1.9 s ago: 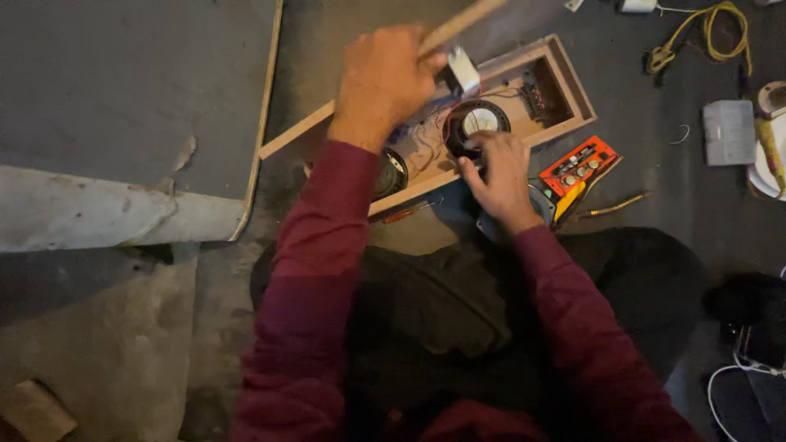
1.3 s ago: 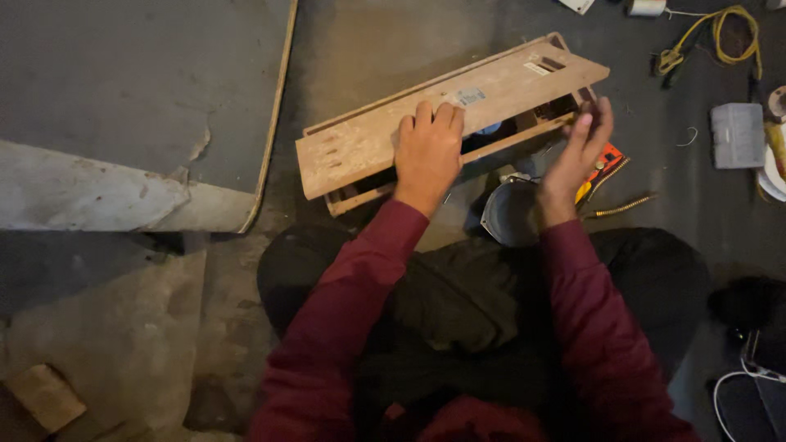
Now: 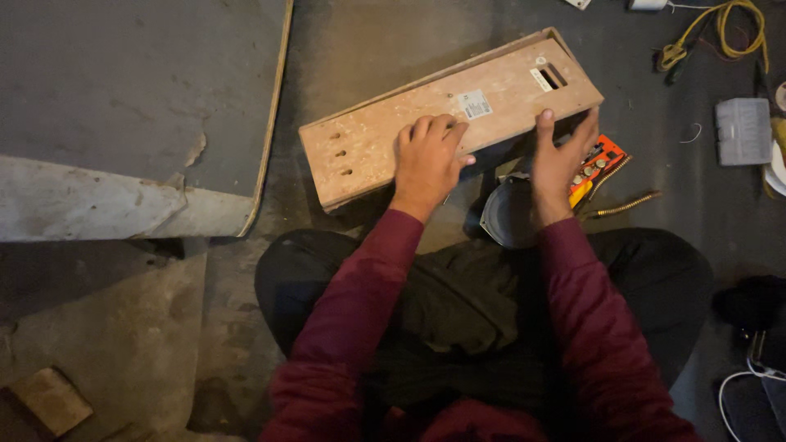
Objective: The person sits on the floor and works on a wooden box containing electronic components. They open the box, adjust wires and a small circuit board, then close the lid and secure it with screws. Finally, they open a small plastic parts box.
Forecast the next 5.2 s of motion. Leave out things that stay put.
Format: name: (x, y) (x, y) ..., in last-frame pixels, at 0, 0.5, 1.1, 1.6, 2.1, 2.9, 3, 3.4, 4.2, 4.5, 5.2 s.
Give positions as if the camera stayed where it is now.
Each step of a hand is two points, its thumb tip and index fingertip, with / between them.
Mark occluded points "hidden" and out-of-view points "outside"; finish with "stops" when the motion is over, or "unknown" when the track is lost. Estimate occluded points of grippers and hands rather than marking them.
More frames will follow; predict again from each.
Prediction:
left hand: (471, 161)/(466, 127) (461, 157)/(461, 128) (468, 159)/(472, 127) (442, 147)/(451, 119) (428, 146)/(425, 103) (419, 124)/(415, 97) (411, 123)/(410, 100) (405, 136)/(397, 112) (455, 181)/(458, 124) (461, 186)/(457, 130) (449, 176)/(447, 125)
right hand: (545, 110)/(598, 102) (554, 104)/(612, 81) (583, 106)/(591, 97) (561, 110)/(620, 93) (567, 69)/(533, 107) (460, 117)/(464, 141) (457, 129)/(461, 145) (459, 171)/(464, 162) (479, 195)/(481, 183) (445, 210)/(440, 191) (466, 194)/(470, 187)

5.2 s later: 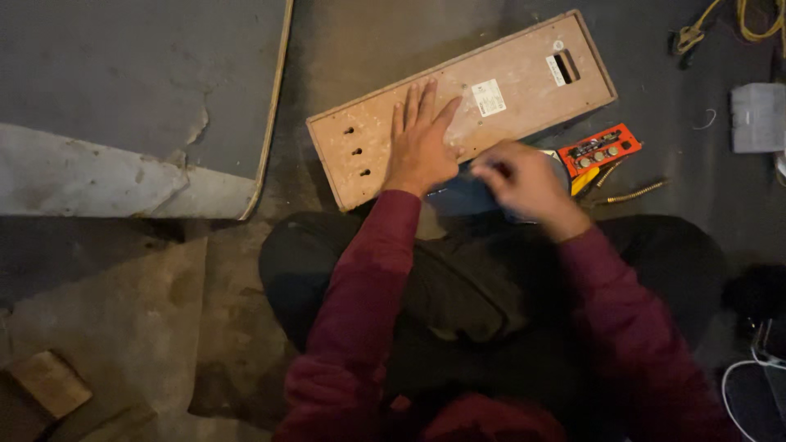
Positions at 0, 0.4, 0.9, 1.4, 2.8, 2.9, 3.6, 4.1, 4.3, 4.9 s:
right hand: (478, 173)/(482, 165) (494, 145)/(492, 140) (487, 142)/(487, 136) (481, 146)/(481, 141) (478, 147)/(477, 139) (479, 147)/(477, 139) (477, 145)/(477, 136) stops

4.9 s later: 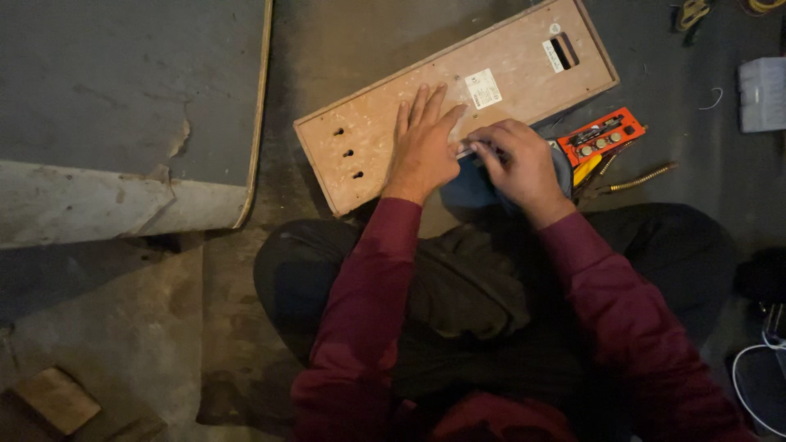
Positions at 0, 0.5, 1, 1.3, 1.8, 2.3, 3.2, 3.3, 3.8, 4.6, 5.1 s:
red-handled screwdriver: hidden hidden hidden hidden hidden hidden (509, 117) (509, 115) (498, 123) (489, 129) (488, 132)
left hand: (457, 150)/(464, 107) (457, 150)/(463, 107) (455, 150)/(463, 106) (457, 151)/(464, 106) (459, 147)/(460, 105) (469, 155)/(474, 126) (468, 145)/(472, 138) stops
right hand: (476, 147)/(476, 133) (471, 147)/(476, 137) (470, 147)/(479, 138) (471, 147)/(477, 137) (460, 170)/(475, 170) (438, 208)/(431, 200) (503, 128)/(533, 77) (502, 126)/(538, 77) (497, 131)/(514, 85) (498, 123)/(500, 103) (488, 125)/(500, 109)

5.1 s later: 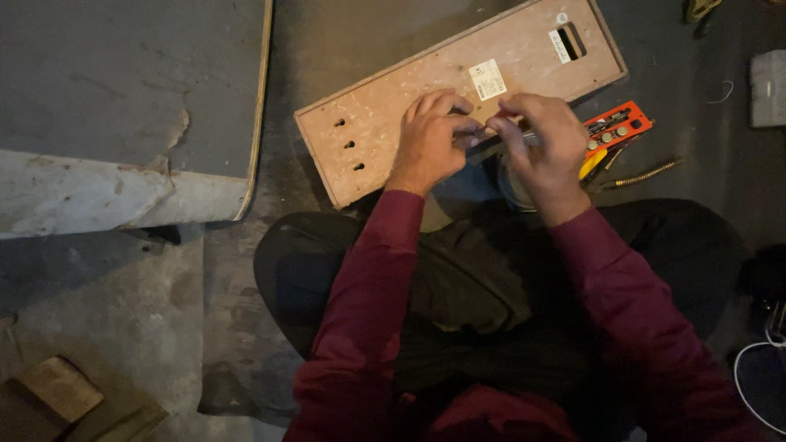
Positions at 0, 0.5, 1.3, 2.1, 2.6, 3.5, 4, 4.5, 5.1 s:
red-handled screwdriver: (494, 124) (489, 118) (489, 113) (490, 108) (489, 114) (493, 122) (494, 117) (490, 114) (483, 115)
right hand: (494, 117)/(507, 100) (496, 120)/(503, 106) (482, 107)/(500, 97) (492, 114)/(508, 102) (485, 107)/(508, 96) (499, 104)/(523, 102) (502, 112)/(516, 98) (502, 109)/(512, 99) (482, 107)/(488, 85)

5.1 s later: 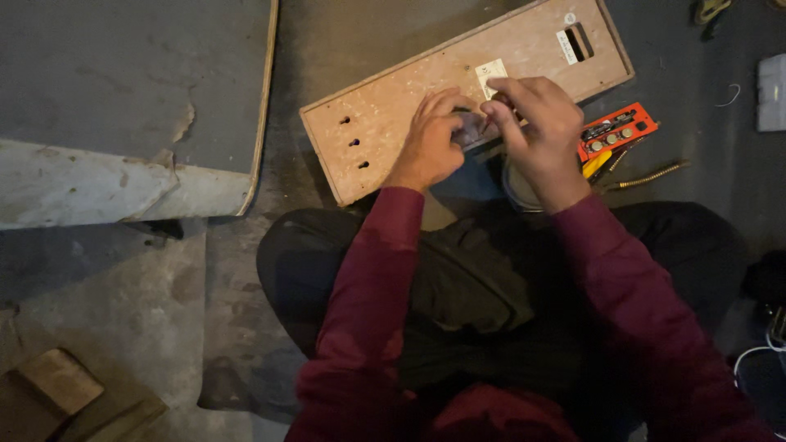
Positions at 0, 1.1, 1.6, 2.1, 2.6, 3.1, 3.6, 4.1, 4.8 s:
right hand: (489, 105)/(496, 82) (494, 102)/(516, 91) (503, 103)/(520, 100) (497, 111)/(495, 94) (503, 103)/(505, 74) (494, 101)/(511, 87) (493, 108)/(502, 88) (497, 103)/(504, 82) (505, 100)/(497, 86)

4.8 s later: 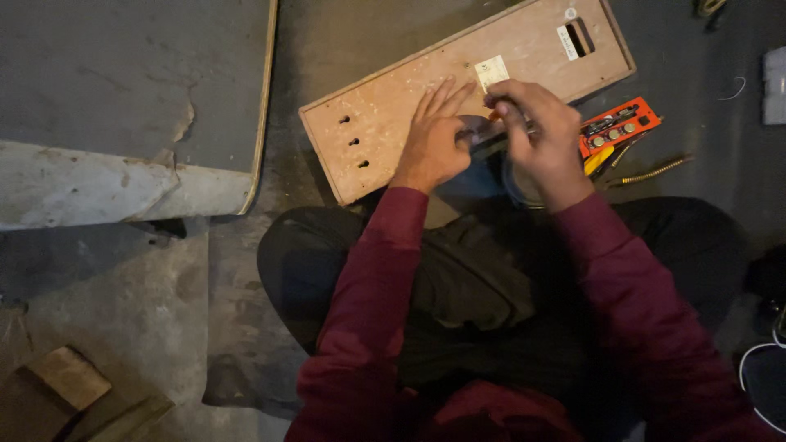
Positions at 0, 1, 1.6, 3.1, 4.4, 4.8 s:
left hand: (466, 143)/(483, 131) (462, 143)/(482, 126) (474, 158)/(464, 77) (461, 141)/(467, 76) (472, 148)/(469, 74) (465, 149)/(469, 76)
right hand: (501, 99)/(494, 85) (501, 105)/(496, 78) (487, 117)/(498, 103) (499, 124)/(515, 111) (518, 126)/(503, 118) (488, 116)/(519, 122)

